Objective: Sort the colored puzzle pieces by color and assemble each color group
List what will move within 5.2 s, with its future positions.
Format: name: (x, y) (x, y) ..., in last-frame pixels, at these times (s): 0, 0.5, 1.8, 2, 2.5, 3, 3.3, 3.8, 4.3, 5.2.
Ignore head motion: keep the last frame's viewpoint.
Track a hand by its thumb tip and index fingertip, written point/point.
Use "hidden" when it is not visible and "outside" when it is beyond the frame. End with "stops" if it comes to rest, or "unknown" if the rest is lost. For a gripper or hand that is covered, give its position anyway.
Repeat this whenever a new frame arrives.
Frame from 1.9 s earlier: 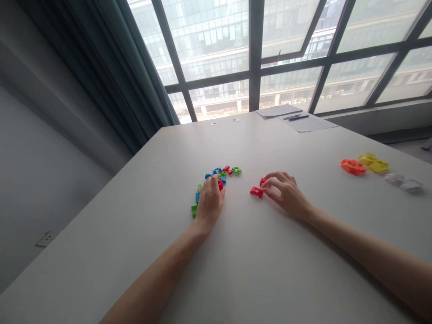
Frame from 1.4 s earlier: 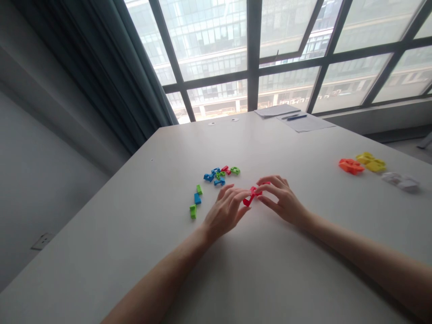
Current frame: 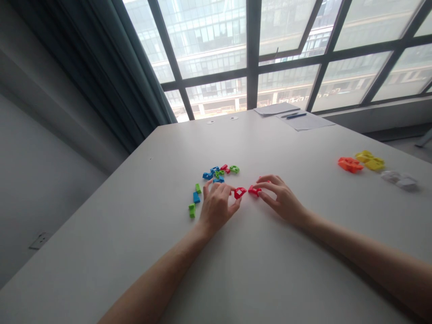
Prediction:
red puzzle piece: (225, 168) (225, 168) (241, 177) (247, 196) (248, 199) (249, 199) (252, 196) (246, 194) (248, 194) (252, 181)
left hand: (239, 198)/(236, 194) (240, 197)/(235, 194) (243, 183)/(244, 171) (248, 203)/(249, 183) (252, 208)/(252, 192) (254, 208)/(250, 185) (253, 205)/(251, 190) (245, 195)/(243, 192) (244, 197)/(243, 193) (244, 199)/(241, 184)
right hand: (258, 192)/(252, 190) (265, 186)/(258, 184) (266, 183)/(261, 183) (264, 183)/(261, 186) (253, 198)/(253, 197) (255, 197)/(255, 195) (258, 194)/(256, 192) (255, 198)/(256, 197) (253, 203)/(255, 198) (262, 187)/(261, 188)

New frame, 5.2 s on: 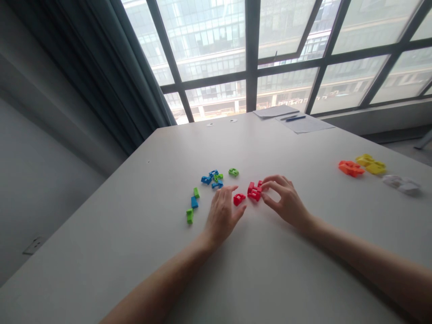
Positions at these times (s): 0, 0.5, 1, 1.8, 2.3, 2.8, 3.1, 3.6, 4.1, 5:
red puzzle piece: (254, 194) (254, 194) (254, 197) (254, 199) (260, 212) (262, 216) (263, 214) (254, 216) (252, 213) (255, 210)
red puzzle piece: (261, 184) (261, 184) (262, 188) (263, 193) (267, 208) (271, 208) (273, 208) stops
red puzzle piece: (239, 199) (240, 202) (248, 206) (243, 202) (242, 201) (251, 204) stops
red puzzle piece: (251, 188) (251, 188) (240, 186) stops
left hand: (244, 205)/(241, 189) (242, 205)/(243, 193) (247, 208)/(251, 202) (244, 205)/(248, 197) (243, 204)/(246, 195) (246, 209)/(252, 198) (253, 217)/(263, 207) (258, 220)/(256, 218) (252, 215)/(248, 209) (253, 216)/(249, 212)
right hand: (262, 192)/(261, 193) (262, 188)/(262, 190) (248, 185)/(247, 188) (257, 200)/(253, 195) (265, 215)/(257, 209) (268, 215)/(264, 209) (273, 207)/(268, 207) (277, 206)/(269, 203) (271, 212)/(261, 204) (271, 214)/(263, 209)

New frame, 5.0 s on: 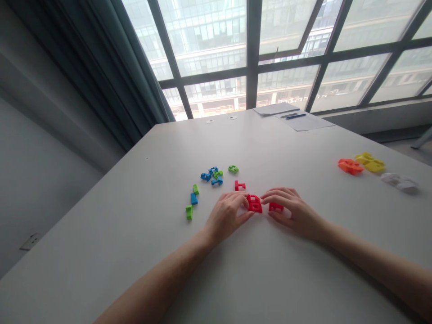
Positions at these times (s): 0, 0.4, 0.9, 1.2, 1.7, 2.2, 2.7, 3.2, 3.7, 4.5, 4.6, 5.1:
red puzzle piece: (276, 207) (276, 207) (276, 207) (276, 207) (276, 207) (276, 207) (276, 206) (275, 200) stops
red puzzle piece: (240, 185) (240, 185) (240, 185) (240, 185) (240, 185) (240, 185) (240, 185) (240, 186) (238, 190) (236, 194) stops
left hand: (252, 213)/(249, 209) (251, 213)/(250, 205) (251, 213)/(251, 198) (253, 214)/(250, 198) (253, 214)/(250, 198) (252, 213)/(249, 200) (251, 211)/(249, 196) (235, 199)/(241, 185) (238, 198)/(237, 190) (238, 195)/(238, 191) (240, 196)/(240, 192) (237, 191)/(241, 187)
right hand: (270, 211)/(262, 206) (271, 212)/(262, 210) (268, 216)/(256, 202) (268, 216)/(259, 206) (270, 213)/(262, 205) (270, 213)/(262, 202) (276, 204)/(267, 194) (276, 199)/(270, 190) (276, 196)/(273, 188) (278, 196)/(273, 189) (278, 197)/(272, 191) (278, 198)/(270, 192)

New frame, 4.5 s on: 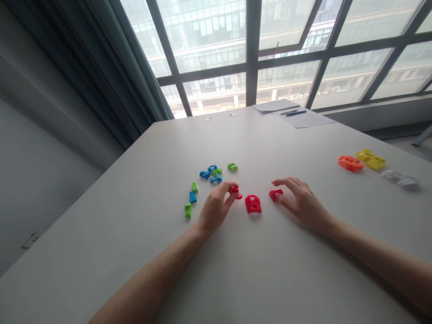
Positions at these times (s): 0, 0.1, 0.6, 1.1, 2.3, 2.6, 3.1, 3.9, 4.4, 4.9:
red puzzle piece: (235, 192) (236, 192) (234, 192) (234, 195) (248, 206) (249, 210) (249, 211) (246, 205) (243, 191) (247, 194)
left hand: (237, 193)/(237, 189) (239, 194)/(239, 190) (237, 189)/(240, 185) (236, 189)/(240, 192) (247, 215)/(253, 204) (247, 220)/(254, 206) (249, 222)/(256, 206) (246, 215)/(251, 200) (242, 197)/(243, 193) (244, 197)/(249, 194)
right hand: (278, 194)/(273, 187) (277, 195)/(272, 189) (278, 196)/(270, 190) (276, 196)/(269, 191) (275, 196)/(269, 191) (275, 197)/(269, 191) (275, 198)/(267, 192) (269, 211)/(260, 207) (269, 212)/(256, 204) (266, 213)/(256, 206)

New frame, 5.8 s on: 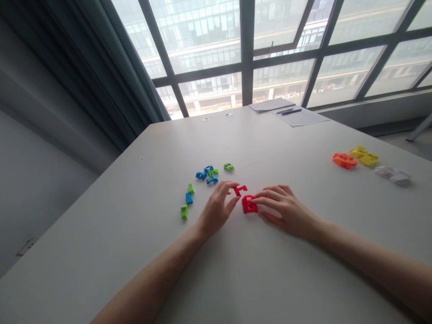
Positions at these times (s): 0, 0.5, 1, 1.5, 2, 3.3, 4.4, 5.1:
red puzzle piece: (240, 190) (251, 215) (249, 214) (247, 213) (248, 210) (248, 209) (250, 216) (253, 209)
left hand: (238, 197)/(240, 187) (246, 223)/(255, 215) (246, 223)/(250, 213) (246, 224)/(252, 197) (248, 220)/(252, 196) (245, 217)/(251, 204) (251, 224)/(249, 217) (253, 213)/(250, 208)
right hand: (262, 211)/(252, 205) (274, 193)/(269, 190) (275, 194)/(268, 190) (273, 195)/(266, 191) (268, 197)/(266, 193) (272, 192)/(268, 192) (275, 188)/(267, 185) (267, 201)/(261, 194)

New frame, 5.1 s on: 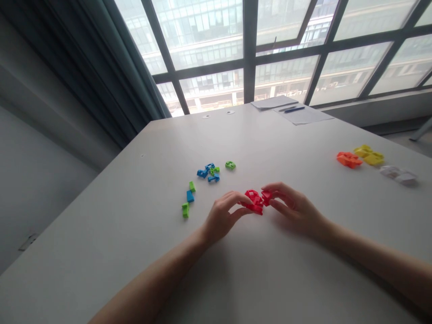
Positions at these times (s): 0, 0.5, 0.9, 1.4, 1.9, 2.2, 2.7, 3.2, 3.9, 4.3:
red puzzle piece: (267, 197) (265, 205) (264, 207) (265, 209) (266, 211) (266, 211) (265, 208) (273, 189) (275, 188) hidden
red puzzle piece: (255, 208) (257, 209) (258, 209) (260, 210) (259, 212) (258, 213) (257, 211) (260, 224) (259, 217) (254, 215)
left hand: (255, 212)/(252, 207) (255, 215)/(256, 210) (256, 218)/(258, 213) (256, 216)/(261, 215) (255, 217)/(260, 212) (258, 220)/(260, 212) (255, 213)/(255, 209) (260, 227)/(259, 224) (264, 237)/(262, 225) (259, 226)/(254, 214)
right hand: (270, 200)/(264, 193) (266, 209)/(264, 201) (266, 210)/(265, 203) (266, 213)/(258, 202) (266, 215)/(258, 205) (266, 216)/(257, 206) (268, 214)/(262, 207) (273, 190)/(271, 187) (279, 187)/(273, 185) (269, 203)/(260, 194)

